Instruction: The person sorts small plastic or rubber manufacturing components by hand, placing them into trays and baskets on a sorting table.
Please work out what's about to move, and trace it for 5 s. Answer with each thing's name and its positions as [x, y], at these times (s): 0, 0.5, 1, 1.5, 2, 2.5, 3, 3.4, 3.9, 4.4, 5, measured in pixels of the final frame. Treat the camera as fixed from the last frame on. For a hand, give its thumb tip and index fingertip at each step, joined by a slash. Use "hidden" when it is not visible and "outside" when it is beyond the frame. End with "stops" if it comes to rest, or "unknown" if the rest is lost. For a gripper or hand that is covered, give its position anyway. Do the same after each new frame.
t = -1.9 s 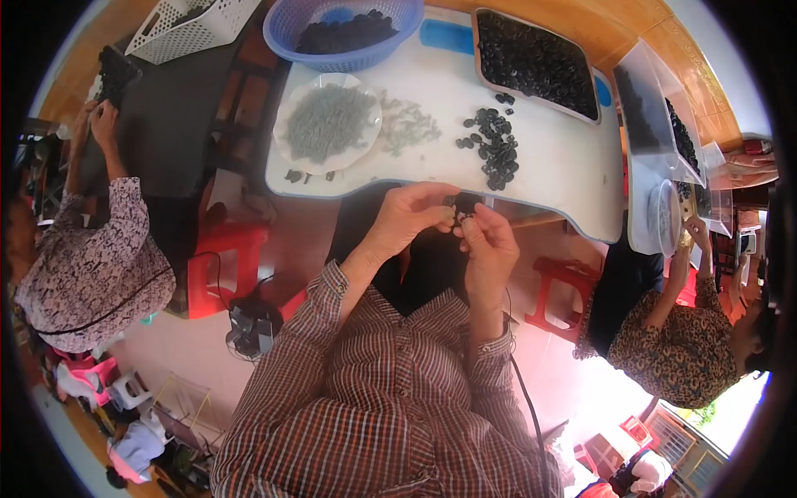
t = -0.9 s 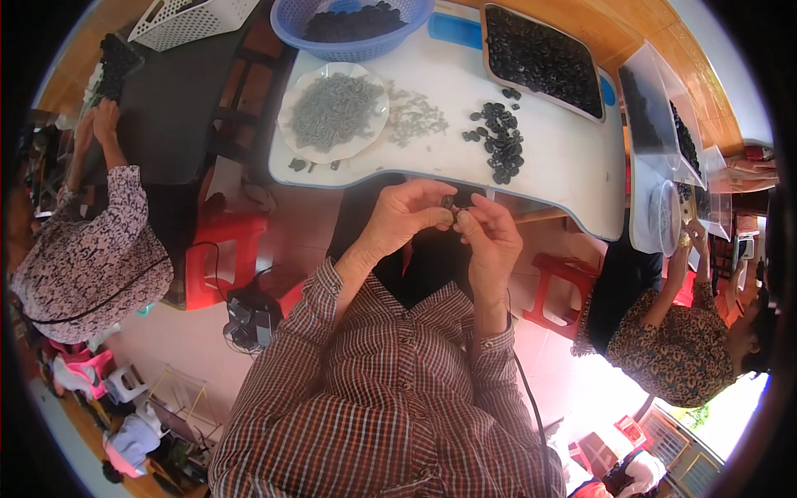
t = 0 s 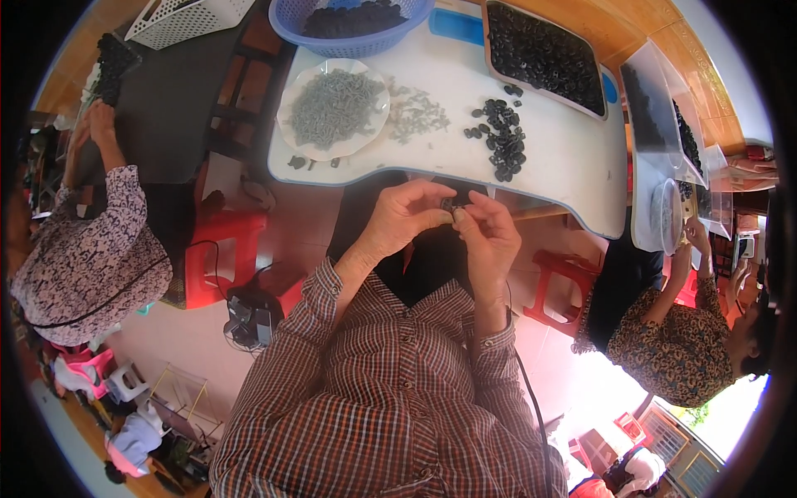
small black plastic part: [451, 208] [450, 209] [448, 211] [448, 212] [446, 217] [443, 222] [441, 231] [442, 233] [433, 197] hidden hidden
left hand: [447, 217]/[451, 195] [449, 220]/[453, 200] [449, 221]/[452, 200] [447, 223]/[452, 201] [446, 227]/[449, 206] [444, 230]/[447, 211] [439, 239]/[444, 225] [443, 242]/[449, 227] [434, 204]/[436, 187] [360, 24]/[349, 15] [463, 138]/[463, 130]

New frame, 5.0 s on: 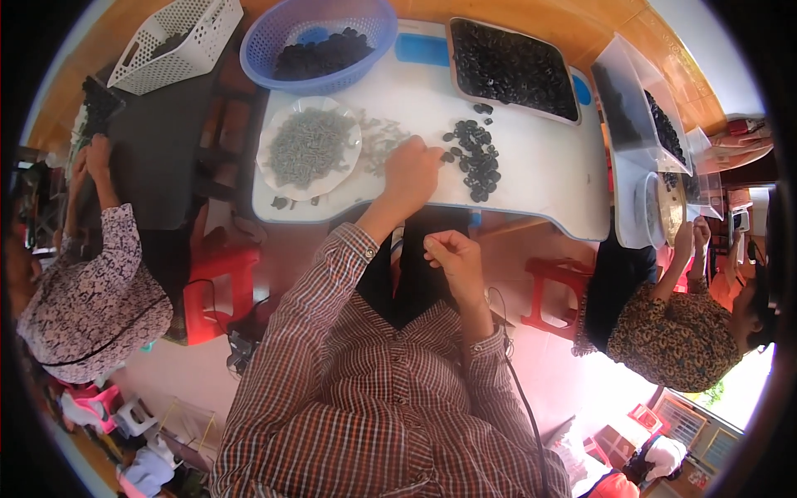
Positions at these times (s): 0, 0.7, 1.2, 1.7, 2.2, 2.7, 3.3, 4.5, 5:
black oval plastic shell: [447, 157] [440, 198] [426, 233] [436, 230] [434, 231] [441, 229] [429, 236] [424, 242] [424, 241]
left hand: [437, 163]/[437, 155] [434, 194]/[436, 196] [422, 227]/[429, 233] [416, 211]/[414, 198] [412, 208]/[415, 201] [420, 228]/[419, 223] [418, 232]/[419, 230] stops
right hand: [429, 240]/[427, 239] [436, 233]/[435, 231] [437, 234]/[434, 220] [440, 232]/[438, 227] [440, 233]/[438, 225] [451, 229]/[446, 223] [441, 234]/[438, 227] [432, 243]/[435, 230] [431, 243]/[437, 229]

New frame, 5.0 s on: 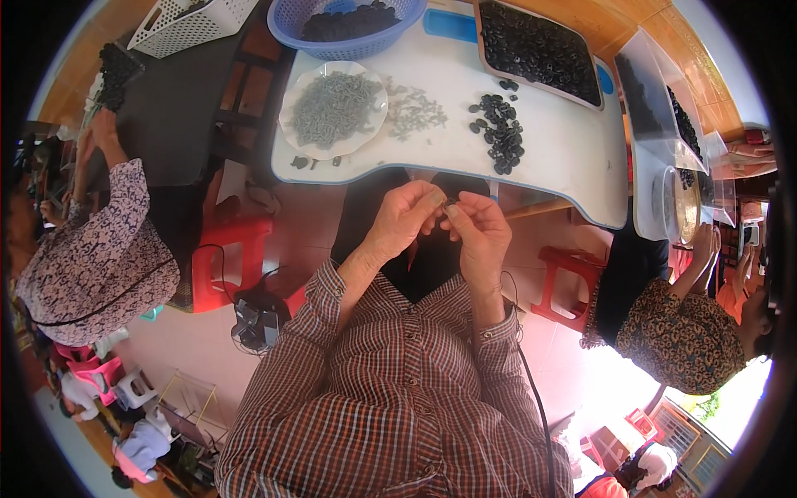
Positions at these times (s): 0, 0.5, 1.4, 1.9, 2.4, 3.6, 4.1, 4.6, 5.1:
black oval plastic shell: [450, 203] [451, 202] [454, 205] [452, 201] [452, 205] [487, 196] [481, 197] stops
left hand: [438, 193]/[443, 202] [440, 193]/[444, 200] [445, 198]/[447, 201] [443, 194]/[445, 199] [448, 196]/[448, 201] [447, 155]/[450, 147] [423, 150]/[426, 143] [420, 143]/[415, 137] [409, 142]/[415, 134]
right hand: [455, 208]/[461, 195] [455, 208]/[463, 195] [457, 208]/[468, 199] [459, 206]/[458, 201] [458, 204]/[455, 206] [495, 200]/[490, 203] [487, 202]/[482, 203] unknown

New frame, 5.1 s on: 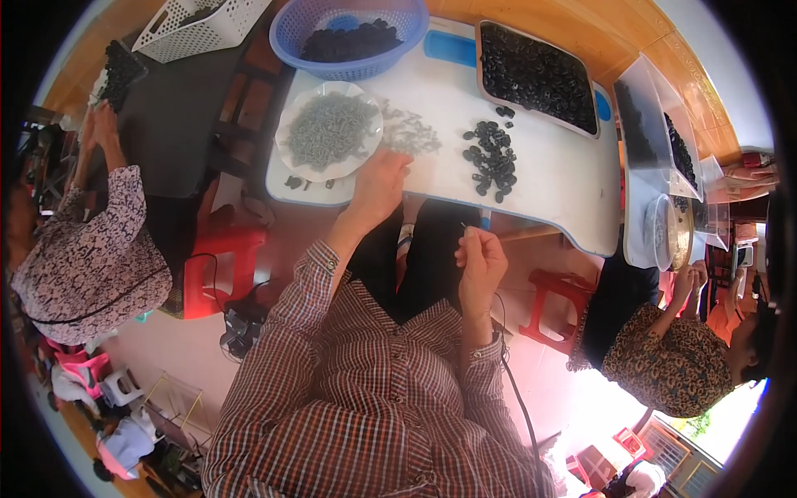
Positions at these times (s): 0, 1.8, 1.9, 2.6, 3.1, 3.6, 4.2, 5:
black oval plastic cap: hidden hidden hidden [469, 181] [471, 182] [460, 185] [443, 214] [444, 227]
left hand: [402, 167]/[407, 159] [467, 174]/[473, 168] [469, 177]/[472, 173] [451, 190]/[459, 182] [464, 189]/[464, 176] [461, 193]/[460, 182] [439, 223]/[446, 204] [441, 239]/[450, 213]

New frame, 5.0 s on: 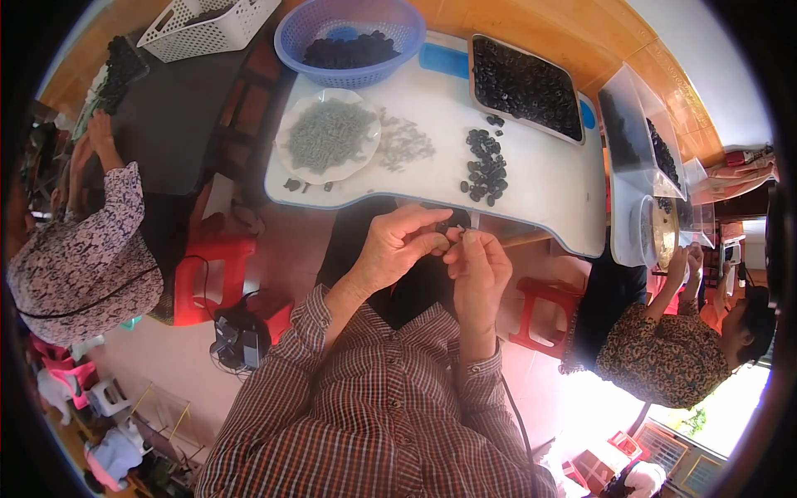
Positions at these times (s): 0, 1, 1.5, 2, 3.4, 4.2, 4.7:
black oval plastic shell: [464, 232] [442, 249] [439, 249] [434, 248] [430, 249] [427, 255] [423, 256]
black oval plastic cap: [442, 227] [429, 234] [431, 239] [428, 241] [427, 245] [424, 251] [421, 254]
left hand: [439, 239]/[448, 214] [423, 243]/[436, 223] [428, 249]/[439, 227] [425, 253]/[437, 231] [427, 257]/[436, 235] [423, 261]/[433, 242] [423, 266]/[432, 244]
right hand: [474, 234]/[463, 233] [457, 245]/[447, 241] [453, 247]/[444, 241] [449, 248]/[440, 244] [441, 248]/[434, 247] [439, 253]/[431, 251] [435, 254]/[430, 257]

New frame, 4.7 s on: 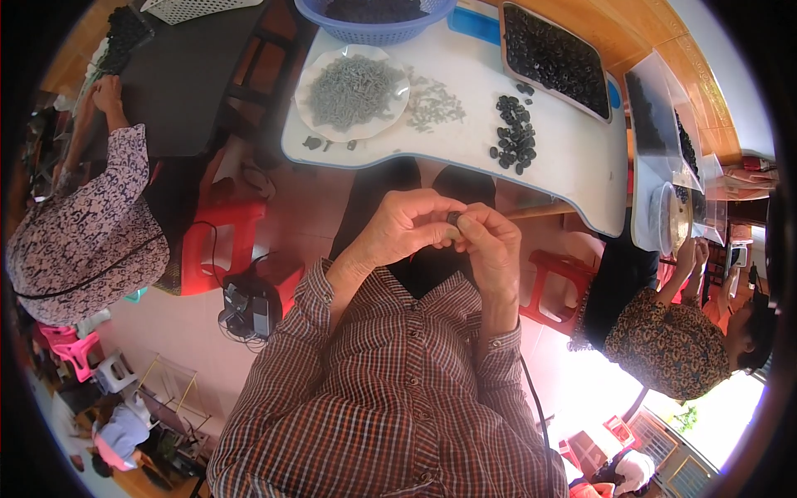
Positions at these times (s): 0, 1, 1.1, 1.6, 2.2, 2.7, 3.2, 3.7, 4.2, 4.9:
left hand: [454, 231]/[464, 208] [449, 238]/[457, 221] [451, 238]/[459, 221] [447, 222]/[456, 203] [404, 58]/[398, 47] [416, 106]/[416, 101] [431, 139]/[428, 135] [432, 143]/[430, 137] [436, 147]/[441, 135] [445, 166]/[448, 165]
right hand: [467, 219]/[461, 221] [457, 226]/[454, 231] [457, 227]/[454, 232] [460, 212]/[454, 217] [442, 207]/[438, 210] [443, 206]/[439, 209] [441, 205]/[438, 208] [473, 189]/[473, 192] [503, 172]/[509, 168] [499, 165]/[503, 160]

